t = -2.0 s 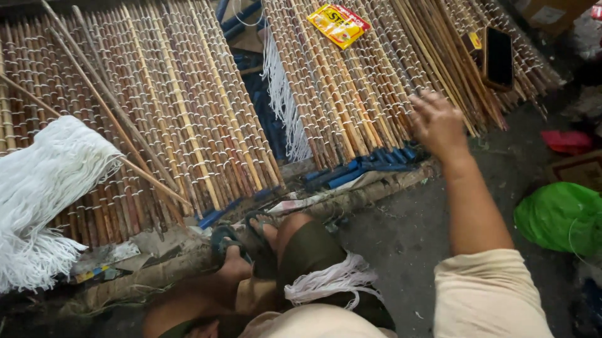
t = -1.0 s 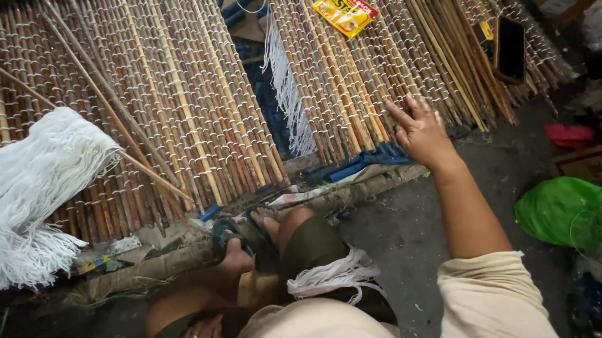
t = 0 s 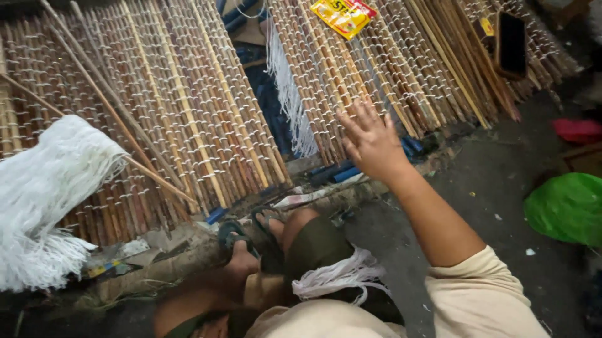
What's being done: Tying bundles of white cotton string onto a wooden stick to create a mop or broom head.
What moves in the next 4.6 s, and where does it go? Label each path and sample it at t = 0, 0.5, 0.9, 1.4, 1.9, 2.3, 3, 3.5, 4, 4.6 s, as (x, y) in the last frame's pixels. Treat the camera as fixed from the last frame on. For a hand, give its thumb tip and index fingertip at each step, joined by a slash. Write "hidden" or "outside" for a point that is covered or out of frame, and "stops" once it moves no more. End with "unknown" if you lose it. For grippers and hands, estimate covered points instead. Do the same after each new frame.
long wooden stick: (115, 105) (115, 105) (115, 105) (115, 105) (115, 105) (115, 105) (115, 105) (118, 108) (186, 129) (255, 281)
small bundle of white strings: (338, 276) (338, 276) (338, 276) (338, 276) (338, 276) (338, 276) (331, 290) outside outside outside
row of wooden sticks looped with string: (370, 73) (367, 73) (369, 74) (362, 73) (364, 73) (360, 132) (307, 220) stops
left hand: (230, 323)/(228, 310) (226, 324)/(229, 314) (226, 324)/(229, 314) (225, 319)/(227, 315) (226, 323)/(230, 314) (257, 310)/(259, 296) (305, 312)/(302, 300) outside outside outside
right hand: (343, 140)/(337, 112) (361, 138)/(349, 112) (350, 136)/(357, 104) (311, 148)/(304, 121) (321, 143)/(312, 118) (323, 162)/(320, 132) (267, 242)/(255, 228) (169, 177)/(164, 163) (267, 247)/(257, 226) (332, 303)/(319, 287)

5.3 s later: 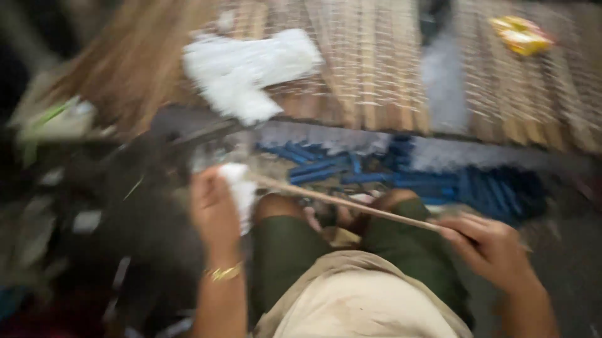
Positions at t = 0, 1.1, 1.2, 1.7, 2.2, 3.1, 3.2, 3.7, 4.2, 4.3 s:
long wooden stick: (362, 207) (346, 202) (357, 196) (375, 190) (340, 189) (329, 181) (322, 182) (320, 184) (341, 180) (343, 180)
small bundle of white strings: (239, 192) (325, 211) (326, 210) (379, 218) (370, 210) (360, 212) (368, 213) (377, 214) (369, 213) (369, 213)
left hand: (220, 178)/(223, 175) (311, 194)/(307, 183) (285, 178)/(283, 165) (256, 169)/(261, 167) (355, 203)/(364, 204) (327, 203)/(322, 188) (346, 205)/(335, 191) (367, 211)/(368, 205) (342, 197)/(343, 195) (342, 198)/(342, 193)
right hand: (446, 235)/(434, 228) (416, 219)/(411, 212) (423, 222)/(420, 215) (397, 203)/(397, 191) (395, 194)/(386, 179) (390, 199)/(378, 194) (389, 198)/(376, 193) (394, 200)/(378, 195) (391, 204)/(382, 191) (393, 205)/(384, 191)

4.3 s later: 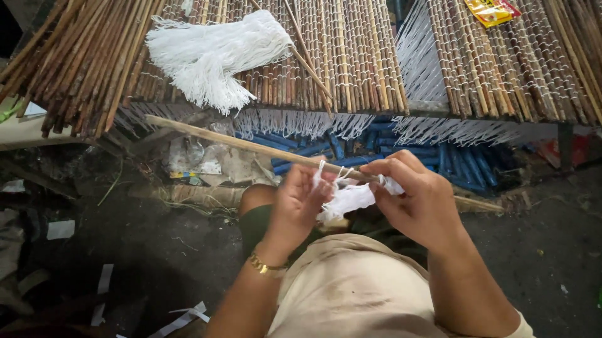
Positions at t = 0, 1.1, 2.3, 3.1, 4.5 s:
long wooden stick: (325, 166) (347, 163) (314, 162) (302, 160) (300, 157)
left hand: (324, 184)/(325, 179) (212, 161)/(223, 150) (317, 163)/(332, 156) (339, 187)/(345, 173) (326, 181)/(334, 179)
right hand: (375, 187)/(366, 174) (382, 175)/(382, 164) (370, 185)/(363, 169) (367, 179)/(388, 180) (367, 180)/(381, 178)

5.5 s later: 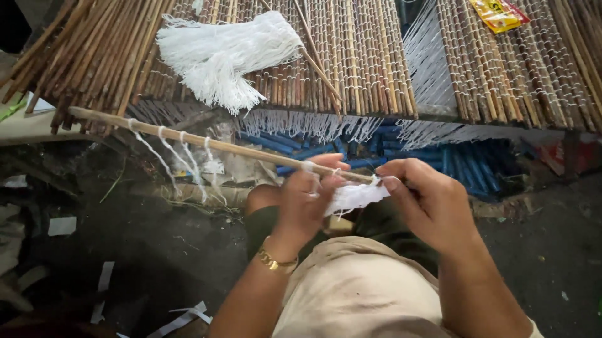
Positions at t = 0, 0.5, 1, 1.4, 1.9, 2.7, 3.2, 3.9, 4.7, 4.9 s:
long wooden stick: (277, 159) (268, 154) (253, 155) (286, 150) (292, 151) (282, 146) (270, 142) (284, 147) (330, 92) (313, 128)
small bundle of white strings: (357, 195) (359, 198) (366, 195) (363, 198) (363, 202) (362, 197) (361, 198) (357, 196) (411, 176) (388, 176)
left hand: (340, 174)/(341, 171) (333, 182)/(335, 191) (359, 193)/(357, 192) (327, 181)/(330, 179) (281, 159)/(290, 160) (302, 167)/(305, 171) (340, 175)/(323, 174) (249, 161)/(257, 159) (263, 186)/(270, 192) (326, 174)/(338, 157)
right hand: (389, 181)/(383, 184) (383, 184)/(385, 180) (371, 188)/(381, 184) (383, 181)/(399, 181) (390, 179)/(406, 180) (386, 177)/(406, 178) (385, 177)/(399, 180) (379, 176)/(393, 176) (438, 134)/(465, 127) (408, 160)/(431, 149)

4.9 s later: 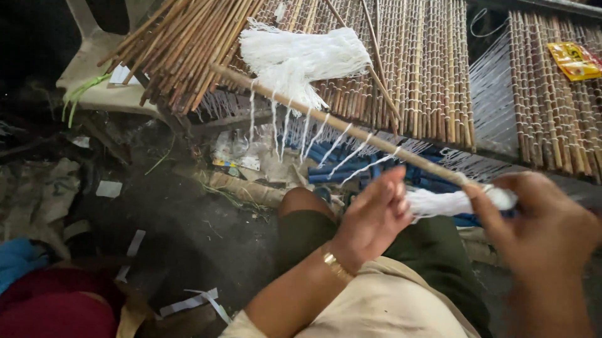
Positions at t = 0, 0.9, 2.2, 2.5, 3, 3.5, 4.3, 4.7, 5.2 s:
long wooden stick: (376, 142) (309, 147) (296, 134) (299, 130) (301, 131) (295, 124) (300, 126) (304, 131) (355, 97)
small bundle of white strings: (447, 202) (430, 214) (424, 217) (435, 217) (425, 217) (411, 226) (412, 218) (415, 198) (463, 214)
left hand: (385, 187)/(398, 174) (429, 213)/(423, 209) (397, 195)/(397, 200) (428, 216)/(430, 210) (385, 190)/(390, 190) (392, 194)/(390, 198) (343, 172)/(355, 178) (333, 169)/(343, 161) (325, 210)/(335, 216)
right hand: (473, 189)/(499, 183) (473, 211)/(459, 206) (446, 208)/(451, 203) (451, 207)/(450, 203) (457, 205)/(451, 201) (462, 206)/(442, 191) (439, 205)/(430, 191) (447, 198)/(446, 187) (510, 184)/(508, 174)

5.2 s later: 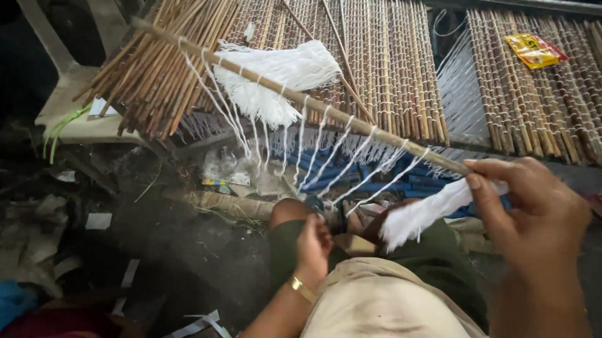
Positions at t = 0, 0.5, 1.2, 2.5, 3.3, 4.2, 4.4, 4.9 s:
long wooden stick: (320, 107) (312, 139) (280, 139) (263, 131) (252, 148) (217, 166) (247, 157) (262, 150)
small bundle of white strings: (435, 208) (413, 227) (417, 210) (413, 214) (401, 214) (427, 262) (463, 256) (463, 256)
left hand: (313, 218)/(322, 223) (379, 192)/(386, 161) (414, 213)/(409, 207) (410, 215)/(401, 214) (373, 196)/(381, 186) (313, 197)/(320, 194) (351, 201)/(356, 194) (398, 217)/(400, 214)
right hand: (473, 174)/(470, 166) (447, 193)/(444, 184) (445, 196)/(434, 199) (443, 194)/(423, 196) (428, 214)/(424, 202) (422, 244)/(416, 231) (452, 218)/(438, 203) (423, 211)/(421, 201)

